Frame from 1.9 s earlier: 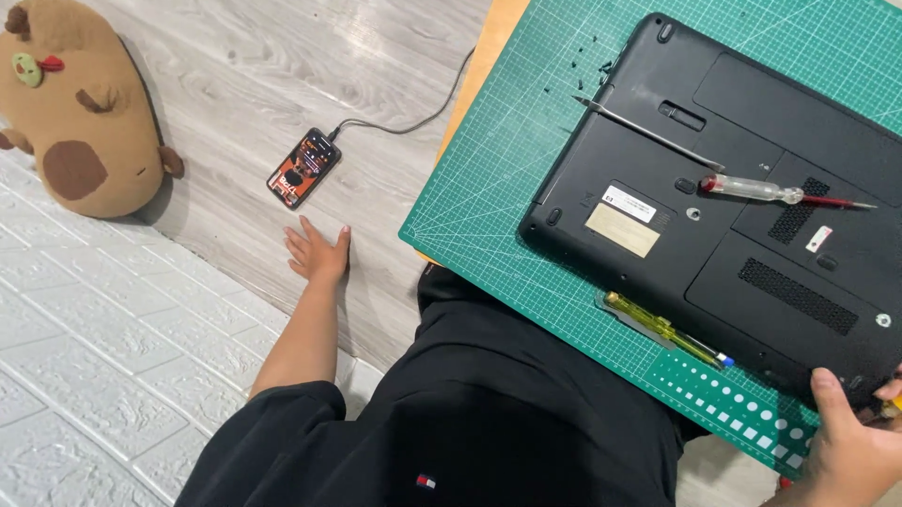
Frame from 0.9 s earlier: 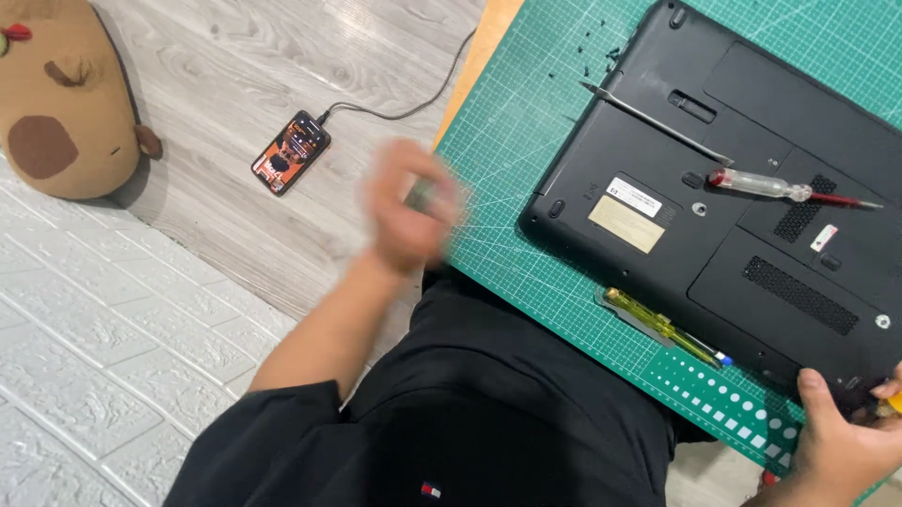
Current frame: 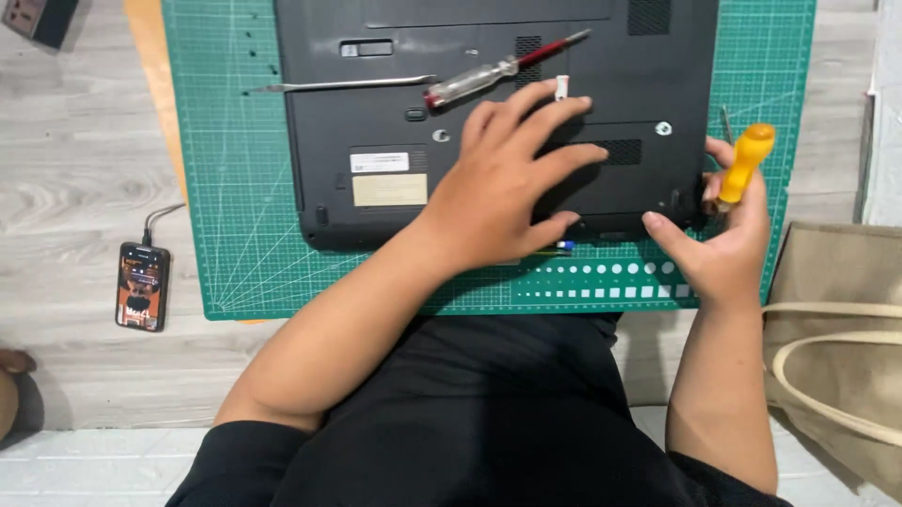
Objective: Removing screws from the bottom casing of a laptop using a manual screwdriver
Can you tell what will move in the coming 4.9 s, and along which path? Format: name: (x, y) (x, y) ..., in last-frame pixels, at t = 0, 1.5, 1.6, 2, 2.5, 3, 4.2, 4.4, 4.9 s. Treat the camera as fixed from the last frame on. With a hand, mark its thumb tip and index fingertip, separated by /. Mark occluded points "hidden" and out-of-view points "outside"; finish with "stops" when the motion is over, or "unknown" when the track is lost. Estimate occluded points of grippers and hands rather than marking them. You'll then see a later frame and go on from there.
yellow-handled screwdriver: (740, 172) (753, 204) (750, 209) (728, 195) (740, 192) (800, 260) (789, 248) (768, 259) hidden
black laptop: (496, 96) (496, 96) (517, 103) (505, 114) stops
left hand: (573, 219)/(603, 156) (603, 233)/(628, 159) (600, 234)/(626, 162) (617, 239)/(652, 159) (616, 241)/(645, 190) (594, 265)/(641, 234) (595, 265)/(640, 232) (605, 265)/(639, 229) (844, 268)/(813, 240)
right hand: (656, 213)/(714, 146) (656, 236)/(724, 225) (654, 236)/(719, 230) (638, 240)/(700, 204) (652, 237)/(706, 204) (782, 259)/(820, 235) (777, 239)/(813, 234) (737, 247)/(775, 252) (699, 238)/(734, 231)

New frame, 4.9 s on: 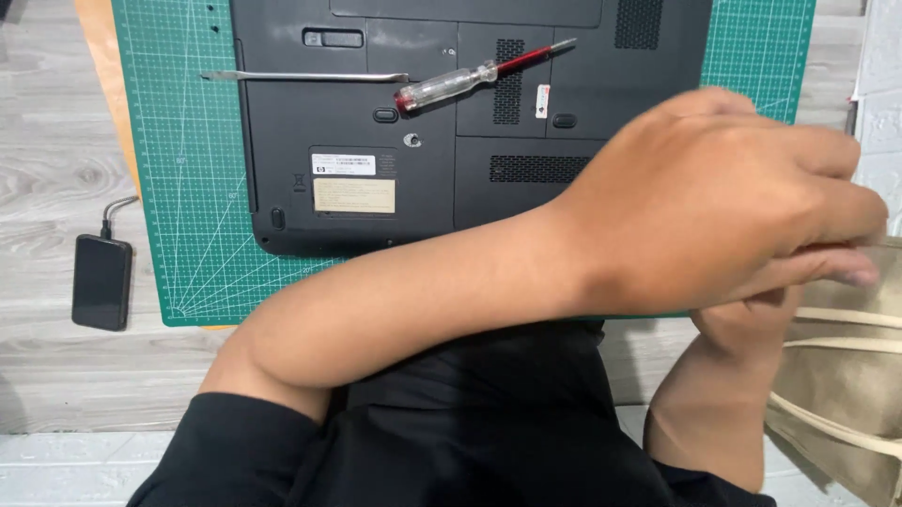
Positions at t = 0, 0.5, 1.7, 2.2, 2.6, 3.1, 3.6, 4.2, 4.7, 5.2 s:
yellow-handled screwdriver: hidden hidden (723, 243) (744, 241) (750, 247) (733, 256) (734, 250) (764, 242) (776, 233) (751, 230)
left hand: (870, 271)/(828, 232) (827, 264)/(834, 250) (823, 291)/(815, 273) (820, 262)/(807, 242) (801, 273)/(813, 272) (813, 307)/(816, 278) (813, 314)/(800, 275) (750, 238)/(823, 242) (805, 264)/(819, 256) (790, 270)/(802, 244)
right hand: (698, 224)/(735, 214) (715, 221)/(729, 230) (730, 239)/(738, 246) (738, 219)/(736, 239) (728, 233)/(727, 248) (705, 247)/(729, 231) (707, 250)/(708, 209) (707, 225)/(738, 227) (726, 235)/(721, 212) (724, 243)/(723, 240)

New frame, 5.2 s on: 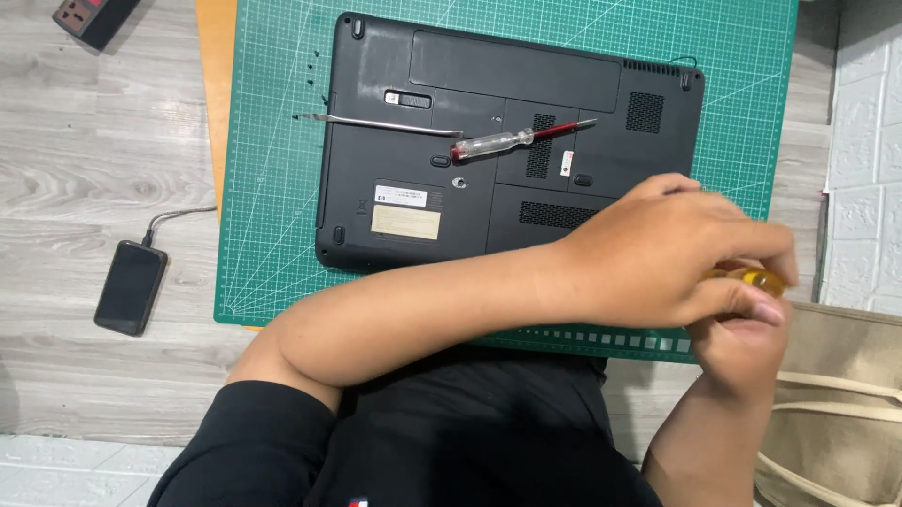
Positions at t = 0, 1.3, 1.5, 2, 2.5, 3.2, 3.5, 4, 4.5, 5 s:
yellow-handled screwdriver: (740, 276) (723, 283) (726, 281) (732, 275) (741, 282) hidden hidden hidden hidden (780, 295)
left hand: (770, 298)/(779, 281) (766, 289)/(790, 308) (774, 289)/(789, 296) (780, 300)/(804, 294) (726, 254)/(788, 302) (725, 261)/(777, 295) (719, 261)/(796, 273) (772, 301)/(808, 318) (754, 286)/(759, 331) (763, 310)/(811, 297)
right hand: (718, 292)/(716, 289) (703, 269)/(706, 273) (705, 271)/(706, 273) (703, 277)/(700, 276) (709, 275)/(718, 278) (699, 280)/(706, 275) (712, 273)/(709, 281) (747, 267)/(746, 282) (711, 273)/(721, 292) (699, 284)/(721, 263)

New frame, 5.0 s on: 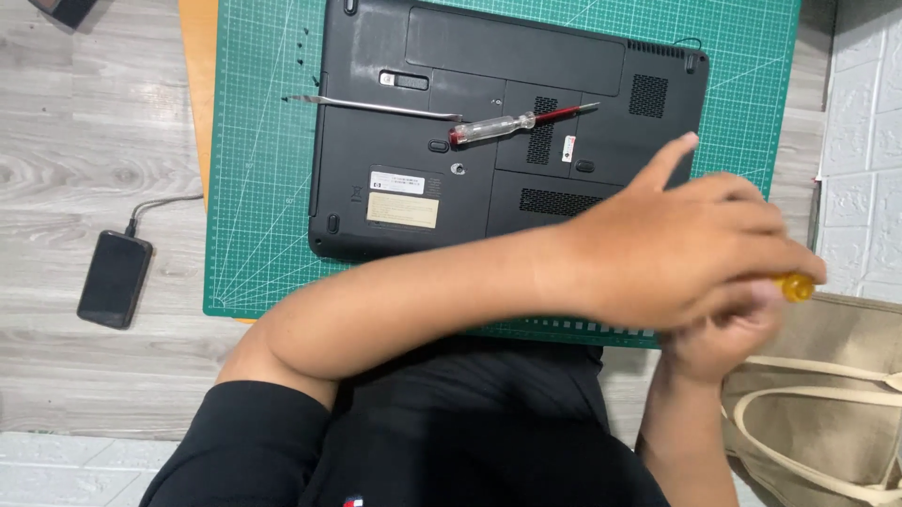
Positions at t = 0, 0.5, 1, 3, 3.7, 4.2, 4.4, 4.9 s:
yellow-handled screwdriver: (782, 286) (762, 266) (808, 254) hidden (709, 282) (723, 279) (691, 280) (715, 279)
left hand: (770, 302)/(817, 289) (729, 248)/(774, 287) (799, 300)/(819, 270) (775, 270)/(792, 289) (538, 284)/(570, 252) (536, 305)/(577, 249) (564, 274)/(603, 244) (569, 311)/(608, 237)
right hand: (698, 275)/(721, 254) (709, 273)/(728, 255) (780, 244)/(799, 230) (812, 257)/(809, 258) (720, 302)/(717, 272) (702, 305)/(774, 295) (717, 304)/(692, 255) (695, 297)/(727, 277)

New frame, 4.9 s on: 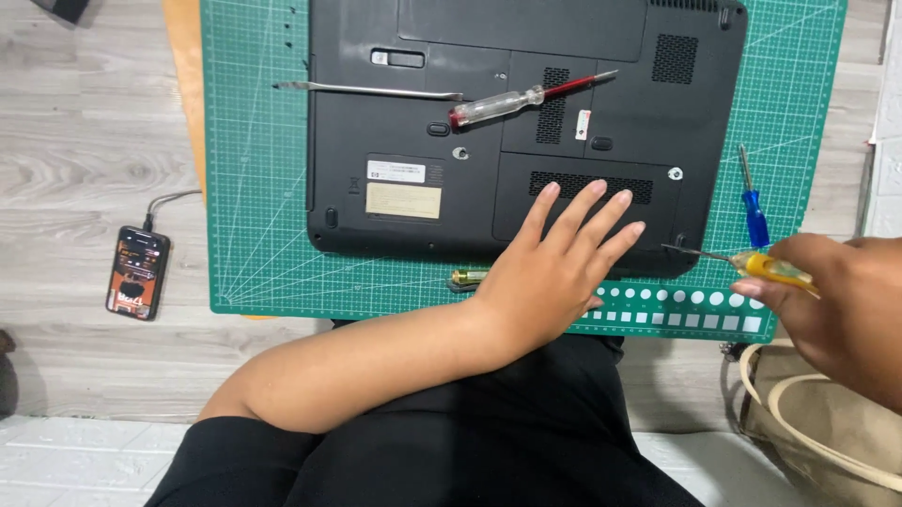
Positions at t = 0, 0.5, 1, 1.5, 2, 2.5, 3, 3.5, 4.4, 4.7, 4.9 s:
yellow-handled screwdriver: (761, 266) (753, 261) (746, 267) (771, 266) (765, 279) (788, 277) (776, 279) (772, 275) (786, 275) stops
clear and red tester screwdriver: (531, 97) (531, 97) (531, 97) (531, 97) (531, 97) (531, 97) (539, 102) (542, 79) stops
left hand: (596, 303)/(640, 225) (585, 312)/(638, 239) (585, 274)/(631, 238) (524, 282)/(554, 240) (545, 278)/(562, 238) (591, 267)/(608, 199) (589, 235)/(579, 147) (602, 222)/(590, 119) (626, 195)/(606, 92) (610, 212)/(603, 96) (517, 128)/(495, 24)
right hand: (737, 286)/(775, 263) (741, 279)/(716, 232) (736, 268)/(711, 245) (789, 274)/(794, 271) (780, 307)/(780, 287) (782, 283)/(822, 275) (767, 273)/(820, 274) (759, 269)/(816, 283) (768, 269)/(830, 285) (776, 269)/(836, 289) (782, 276)/(842, 291)

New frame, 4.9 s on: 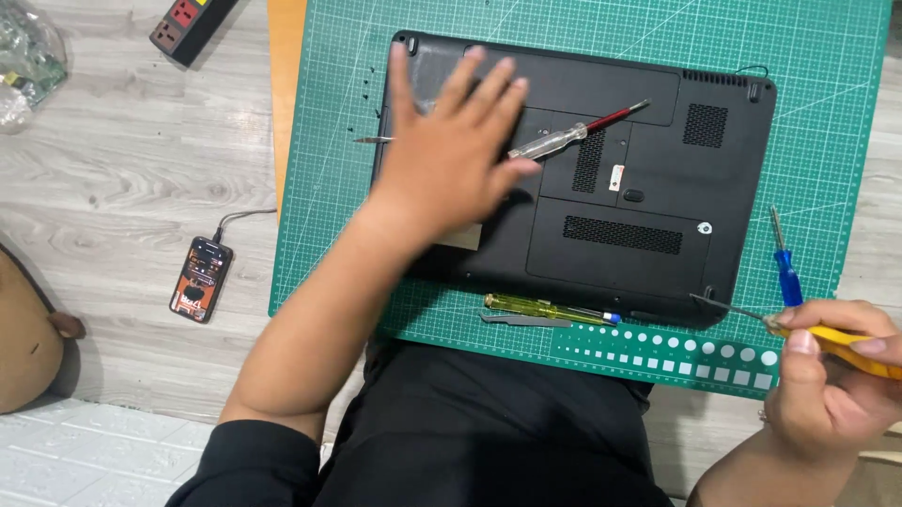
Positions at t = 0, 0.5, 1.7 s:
yellow-handled screwdriver: (809, 332) (807, 335) (778, 310)
left hand: (548, 174)/(535, 88) (531, 170)/(536, 108) (829, 338)/(815, 308)
right hand: (801, 329)/(857, 346) (791, 327)/(854, 351) (790, 299)/(785, 326)

